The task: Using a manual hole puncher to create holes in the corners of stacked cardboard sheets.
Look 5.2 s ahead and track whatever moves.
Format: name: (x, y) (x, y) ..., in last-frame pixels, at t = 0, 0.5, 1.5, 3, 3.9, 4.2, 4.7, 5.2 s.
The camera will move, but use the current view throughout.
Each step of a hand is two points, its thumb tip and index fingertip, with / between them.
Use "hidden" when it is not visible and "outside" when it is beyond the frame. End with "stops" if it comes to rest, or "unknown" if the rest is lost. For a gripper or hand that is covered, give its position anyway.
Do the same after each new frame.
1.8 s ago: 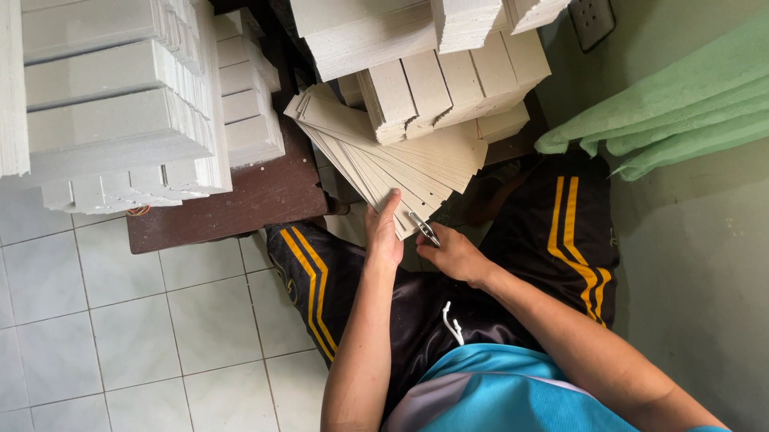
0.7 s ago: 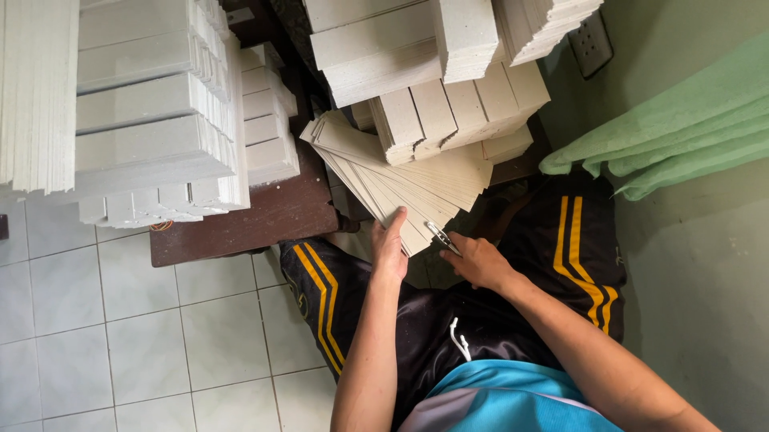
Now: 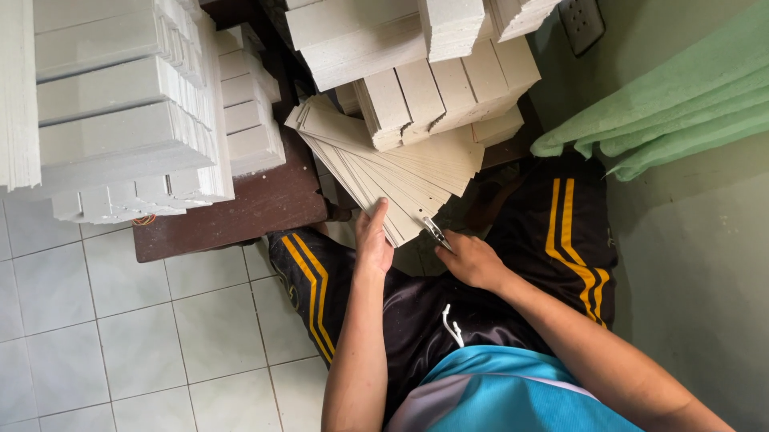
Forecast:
metal hole puncher: (436, 233) (426, 235) (434, 230) (426, 233) (421, 240) (418, 240) (423, 235) (428, 230)
right hand: (437, 246)/(448, 253) (422, 253)/(426, 253) (429, 246)/(436, 259) (423, 251)/(425, 246) (418, 255)/(425, 264) (414, 255)/(414, 261) (417, 251)/(418, 250) (427, 250)/(432, 238)

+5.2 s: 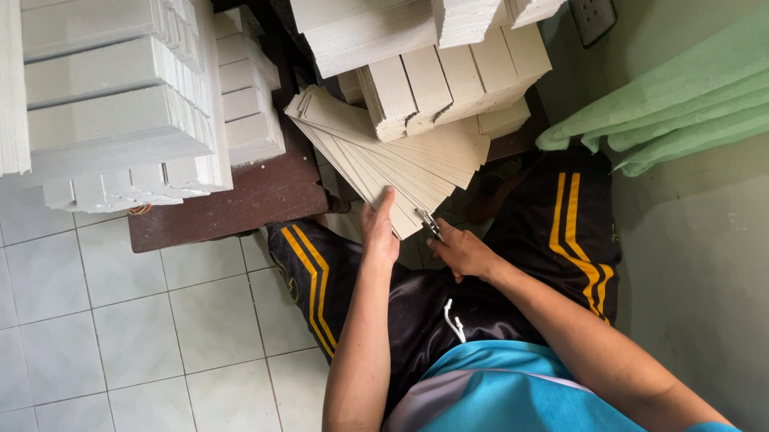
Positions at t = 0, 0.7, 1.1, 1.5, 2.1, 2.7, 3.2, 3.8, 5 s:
right hand: (429, 244)/(434, 232) (438, 244)/(450, 253) (436, 242)/(445, 251) (432, 246)/(441, 255) (419, 249)/(424, 252) (425, 246)/(425, 244) (432, 240)/(437, 242) (434, 247)/(446, 261) (412, 254)/(421, 253)

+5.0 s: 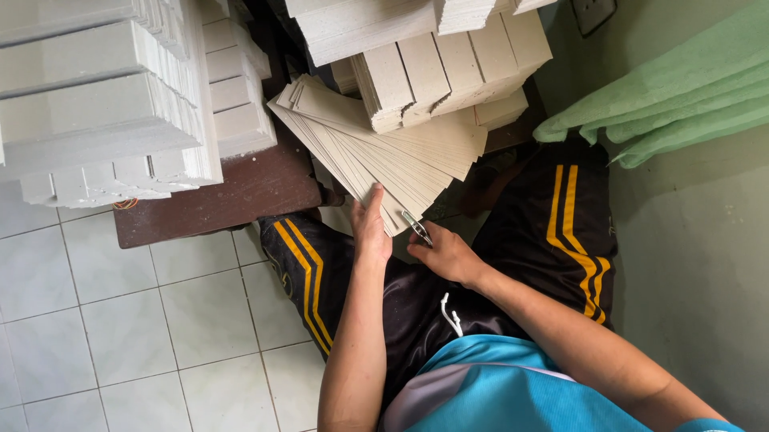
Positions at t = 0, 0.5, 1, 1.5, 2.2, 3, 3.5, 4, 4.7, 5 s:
left hand: (381, 186)/(374, 184) (381, 193)/(370, 189) (385, 188)/(371, 188) (386, 187)/(373, 187) (381, 189)/(372, 189) (367, 186)/(367, 185) (362, 185)/(367, 183) (363, 184)/(368, 181) (375, 188)/(371, 185) (377, 189)/(373, 189)
right hand: (408, 248)/(417, 247) (424, 241)/(433, 234) (422, 246)/(437, 253) (407, 250)/(417, 255) (425, 241)/(439, 239) (418, 246)/(430, 253) (404, 251)/(413, 260) (400, 254)/(407, 254) (426, 236)/(437, 230) (432, 242)/(435, 241)

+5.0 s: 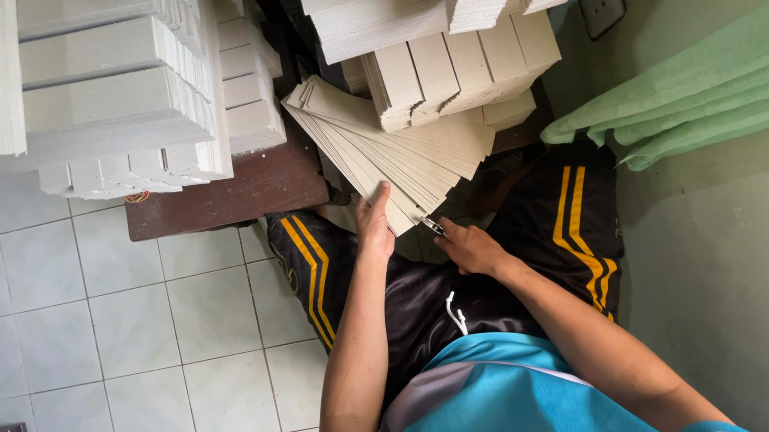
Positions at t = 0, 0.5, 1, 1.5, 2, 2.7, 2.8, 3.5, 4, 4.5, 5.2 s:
right hand: (439, 241)/(442, 240) (440, 240)/(451, 241) (440, 238)/(452, 244) (434, 243)/(445, 250) (422, 238)/(435, 246) (425, 239)/(432, 236) (428, 236)/(438, 233) (432, 239)/(445, 242) (426, 238)/(437, 247) (436, 233)/(449, 241) (416, 237)/(430, 243)

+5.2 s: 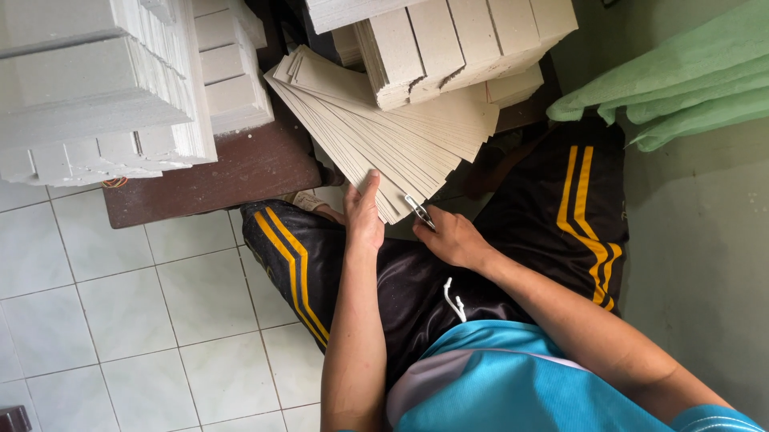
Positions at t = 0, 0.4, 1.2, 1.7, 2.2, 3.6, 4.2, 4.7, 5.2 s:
right hand: (413, 227)/(428, 232) (411, 232)/(424, 229) (420, 226)/(428, 222) (428, 225)/(435, 228) (413, 234)/(427, 241) (425, 226)/(432, 226) (410, 234)/(418, 242) (405, 238)/(410, 235) (418, 230)/(419, 226)

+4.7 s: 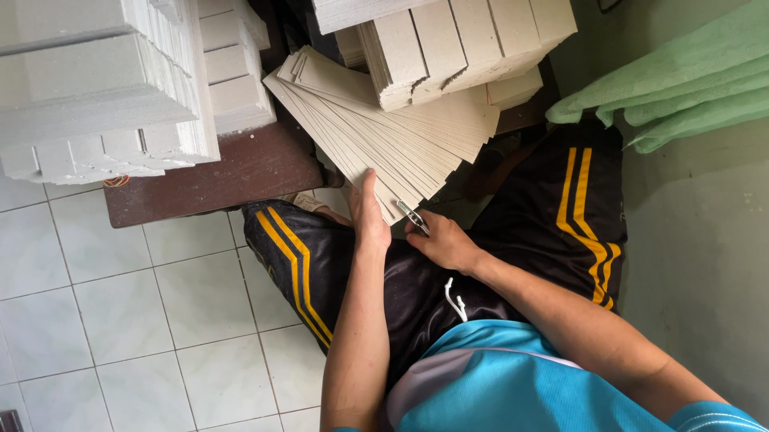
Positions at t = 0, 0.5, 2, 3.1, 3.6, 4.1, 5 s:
left hand: (372, 166)/(366, 165) (374, 176)/(366, 174) (378, 170)/(373, 174) (370, 180)/(368, 178) (371, 175)/(369, 172) (372, 176)/(370, 174) (362, 178)/(361, 176)
right hand: (406, 237)/(411, 234) (419, 229)/(420, 225) (407, 237)/(416, 242) (422, 226)/(428, 217) (422, 233)/(438, 233) (411, 235)/(420, 243) (416, 228)/(420, 223)

